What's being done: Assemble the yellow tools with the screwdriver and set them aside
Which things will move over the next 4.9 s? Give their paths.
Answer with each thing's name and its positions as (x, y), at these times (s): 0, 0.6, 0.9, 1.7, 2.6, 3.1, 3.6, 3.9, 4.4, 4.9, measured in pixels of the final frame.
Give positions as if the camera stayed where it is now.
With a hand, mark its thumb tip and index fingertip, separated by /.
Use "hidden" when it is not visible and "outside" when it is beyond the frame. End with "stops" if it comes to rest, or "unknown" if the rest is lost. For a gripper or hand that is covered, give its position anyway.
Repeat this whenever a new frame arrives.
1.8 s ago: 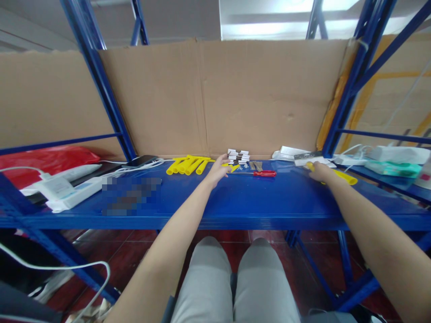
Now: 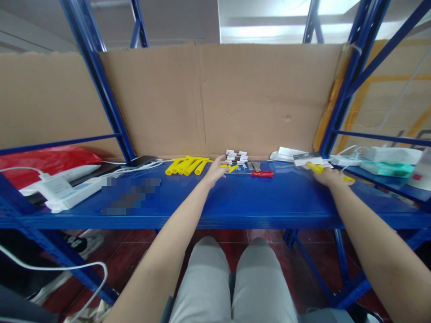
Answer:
yellow T-shaped scraper handle: hidden hidden hidden hidden (184, 164) (184, 163) (190, 160) (198, 149) (236, 159) (242, 161)
left hand: (228, 171)/(227, 155) (226, 170)/(225, 157) (218, 169)/(222, 164) (204, 165)/(204, 157) (194, 166)/(188, 161) (194, 165)/(186, 161) (192, 164)/(186, 159) (191, 156)/(190, 151) (217, 166)/(225, 159) (224, 168)/(232, 162)
right hand: (313, 172)/(320, 169) (313, 172)/(321, 169) (308, 162)/(311, 155) (256, 169)/(253, 170) (258, 170)/(254, 173) (257, 170)/(253, 172) (257, 170)/(253, 172) (257, 170)/(253, 172) (257, 166)/(254, 170) (255, 161)/(254, 161)

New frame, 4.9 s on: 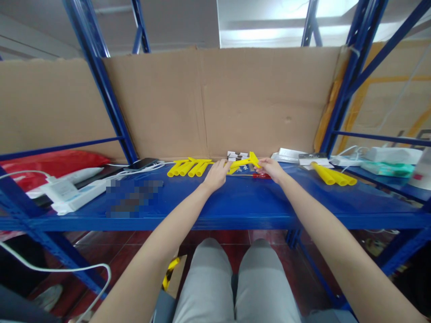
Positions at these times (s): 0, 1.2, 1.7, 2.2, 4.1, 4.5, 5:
yellow T-shaped scraper handle: (243, 162) (230, 187) (228, 191) (215, 188) stops
left hand: (225, 169)/(233, 163) (234, 175)/(233, 166) (237, 184)/(238, 176) (226, 175)/(225, 169) (228, 181)/(227, 174) stops
right hand: (256, 163)/(255, 163) (244, 173)/(242, 172) (243, 174)/(239, 173) (260, 164)/(256, 164) (253, 164)/(259, 166) (252, 165)/(259, 165) (254, 167)/(257, 165)

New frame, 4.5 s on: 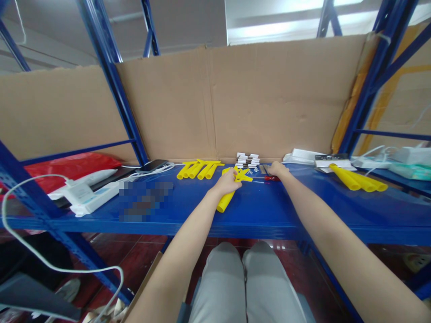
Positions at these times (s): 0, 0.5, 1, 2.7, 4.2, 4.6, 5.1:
yellow T-shaped scraper handle: (229, 192) (229, 192) (229, 192) (228, 192) (227, 182) stops

